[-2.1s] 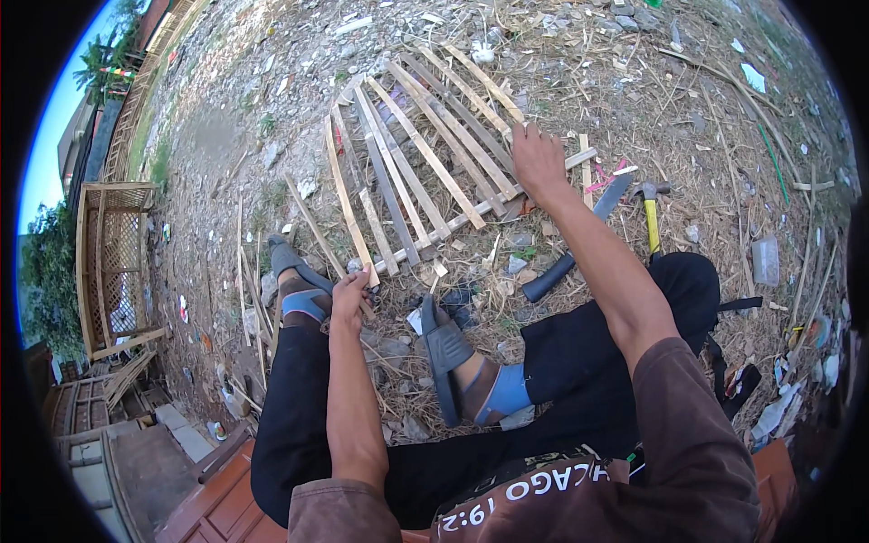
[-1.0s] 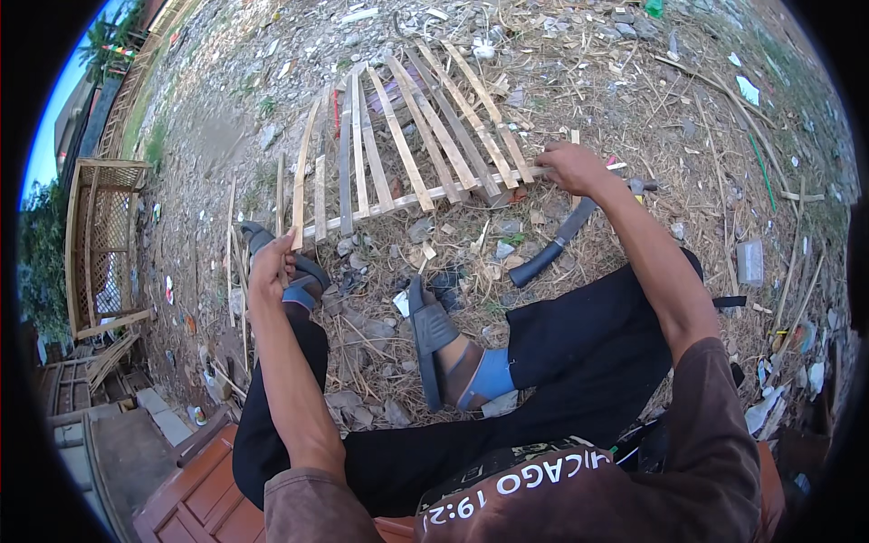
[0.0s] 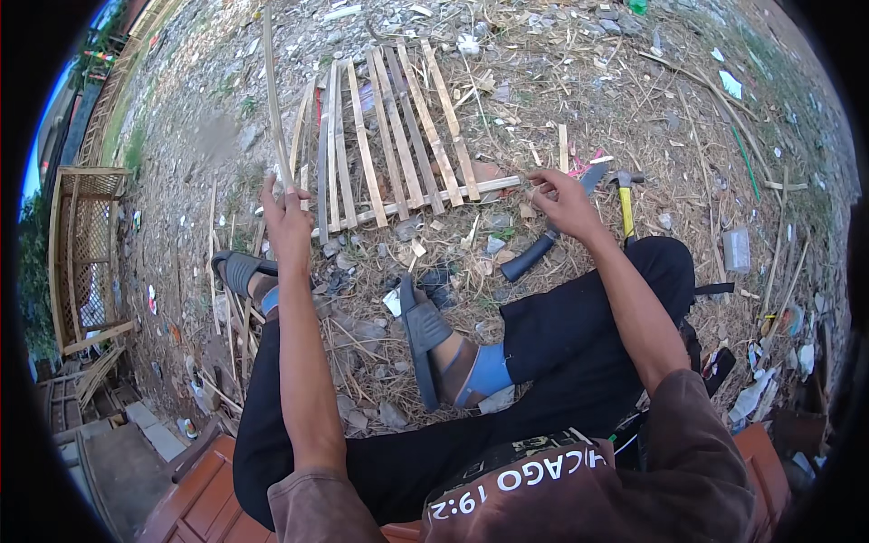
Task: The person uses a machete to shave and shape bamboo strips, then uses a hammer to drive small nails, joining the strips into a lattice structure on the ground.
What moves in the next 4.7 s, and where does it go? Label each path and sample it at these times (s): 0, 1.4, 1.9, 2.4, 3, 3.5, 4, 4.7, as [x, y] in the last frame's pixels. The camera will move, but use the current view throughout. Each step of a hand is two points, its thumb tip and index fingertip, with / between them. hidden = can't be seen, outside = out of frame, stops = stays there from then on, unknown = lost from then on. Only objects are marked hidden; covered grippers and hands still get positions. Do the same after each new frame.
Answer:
long bamboo strip: [274, 102] [469, 110] [464, 112] [466, 111] [463, 107] [461, 100] [459, 101] [454, 107]
left hand: [296, 189]/[287, 176] [500, 157]/[498, 159] [477, 174]/[472, 154] [464, 196]/[469, 170] [466, 205]/[476, 177] [479, 211]/[481, 183] [479, 213]/[479, 181] [420, 189]/[423, 165]
right hand: [528, 195]/[528, 177] [501, 200]/[505, 188] [493, 200]/[505, 189] [484, 199]/[495, 193] [490, 202]/[488, 181] [495, 202]/[488, 184] [493, 202]/[485, 181] [723, 272]/[726, 265]

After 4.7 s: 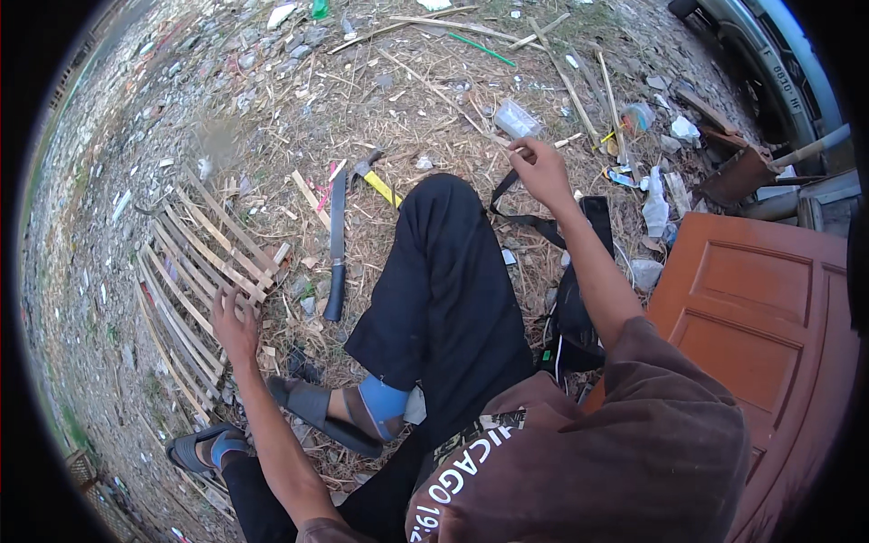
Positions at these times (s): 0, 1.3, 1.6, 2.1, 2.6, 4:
clear plastic nail container: [516, 121] [497, 130] stops
left hand: [243, 306]/[233, 288] [200, 390]/[198, 381] [199, 390]/[198, 382] [202, 392]/[202, 385] [205, 392]/[206, 386] [213, 394]/[213, 388]
right hand: [505, 154]/[507, 145] [510, 143]/[507, 133] [514, 140]/[511, 131] [507, 141]/[503, 133] [505, 130]/[509, 131] [514, 135]/[519, 134]

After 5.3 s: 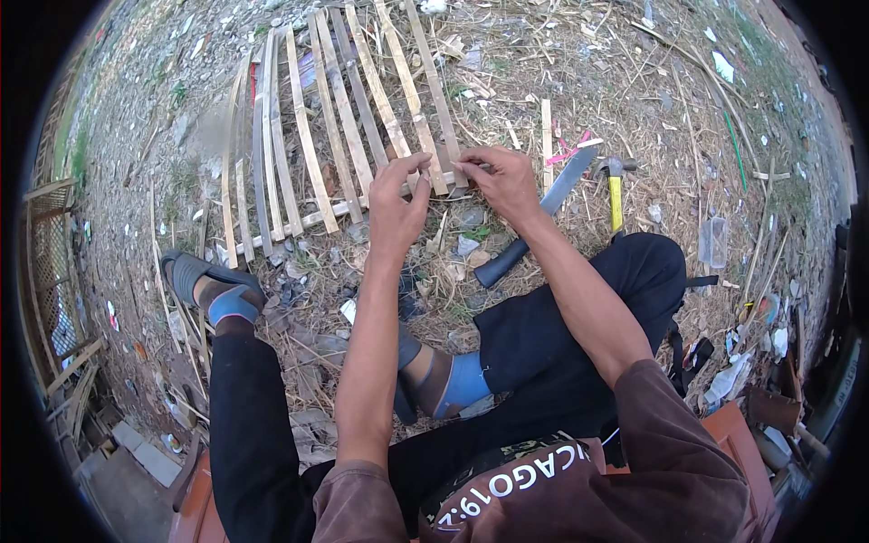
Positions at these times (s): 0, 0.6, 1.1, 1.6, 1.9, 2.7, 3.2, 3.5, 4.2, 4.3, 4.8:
yellow-handled claw hammer: [615, 198] [615, 198] [615, 198] [615, 198] [614, 194] [618, 163] [657, 119] [637, 144] [636, 160] [637, 154] [560, 152]
left hand: [424, 176]/[423, 154] [448, 183]/[442, 152] [454, 178]/[441, 137] [458, 171]/[439, 147] [460, 166]/[447, 156] [462, 162]/[451, 150] [458, 165]/[446, 156] [457, 167]/[445, 159] [456, 167]/[443, 159] [458, 167]/[444, 155] [459, 166]/[435, 140]
right hand: [462, 168]/[462, 156] [460, 172]/[459, 166] [458, 172]/[462, 165] [506, 158]/[509, 133] [621, 215]/[637, 210] [617, 186]/[629, 173] [661, 131]/[680, 119] [649, 185]/[653, 170] [668, 201]/[675, 177] [666, 194]/[670, 172] [562, 216]/[564, 209]

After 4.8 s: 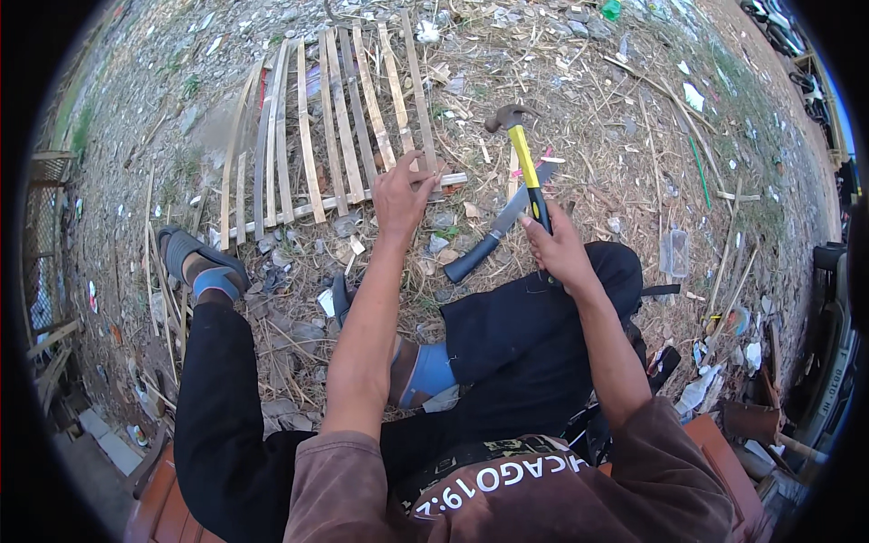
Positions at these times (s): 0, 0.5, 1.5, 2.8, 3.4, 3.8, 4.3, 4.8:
yellow-handled claw hammer: [525, 166] [478, 194] [471, 202] [471, 179] [482, 201] [490, 200] [481, 203] [468, 200]
left hand: [437, 176]/[419, 153] [438, 177]/[418, 151] [438, 177]/[418, 153] [439, 180]/[416, 145] [443, 182]/[419, 145] [443, 193]/[426, 158] [445, 194]/[435, 166] [448, 194]/[434, 168]
right hand: [524, 220]/[528, 216] [490, 248]/[503, 243] [489, 254]/[501, 248] [486, 243]/[501, 242] [494, 254]/[503, 255] [497, 258]/[504, 260] [493, 256]/[498, 257] [486, 249]/[497, 248]

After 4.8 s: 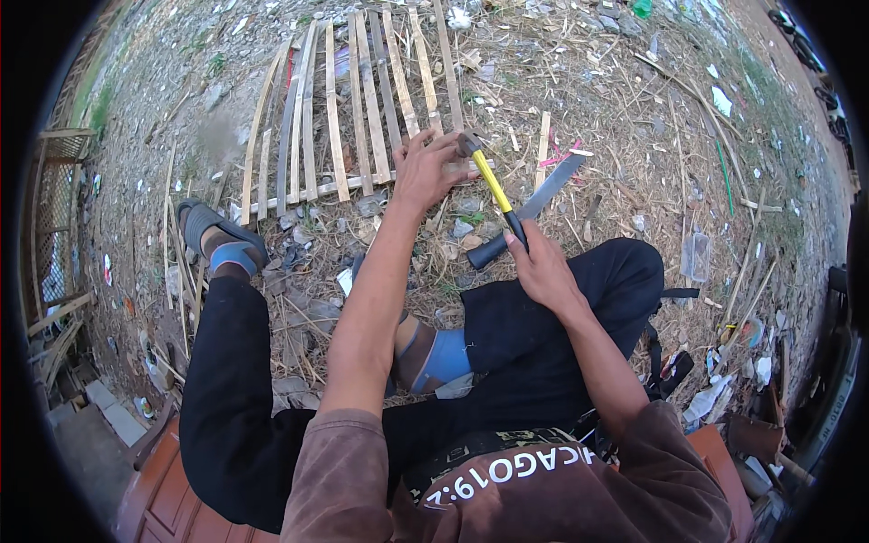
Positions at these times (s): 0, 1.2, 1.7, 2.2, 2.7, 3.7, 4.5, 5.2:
yellow-handled claw hammer: [494, 186] [507, 160] [517, 130] [521, 130] [524, 141] [506, 175] [502, 182] [543, 118]
right hand: [510, 237]/[521, 237] [522, 222]/[535, 223] [526, 205]/[540, 214] [524, 197]/[536, 207] [534, 203]/[542, 211] [522, 227]/[533, 230] [521, 226]/[534, 230] [541, 180]/[553, 191]

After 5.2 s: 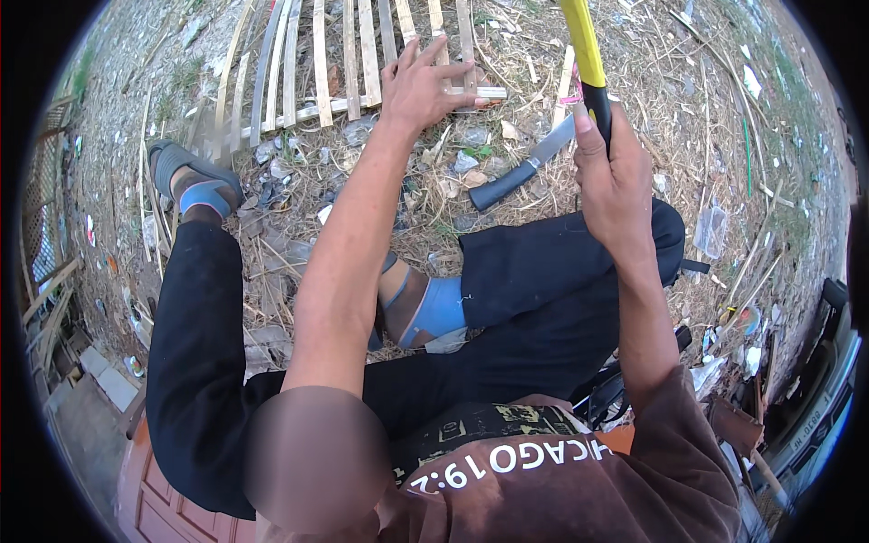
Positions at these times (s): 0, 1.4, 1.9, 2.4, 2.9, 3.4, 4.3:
yellow-handled claw hammer: [584, 48] [521, 106] [528, 109] [542, 85] [561, 64] [514, 107] [530, 94]
right hand: [575, 117]/[585, 133] [540, 161]/[552, 169] [553, 151]/[564, 158] [564, 134]/[574, 140] [560, 125]/[568, 133] [551, 140]/[565, 146] [551, 145]/[567, 152]

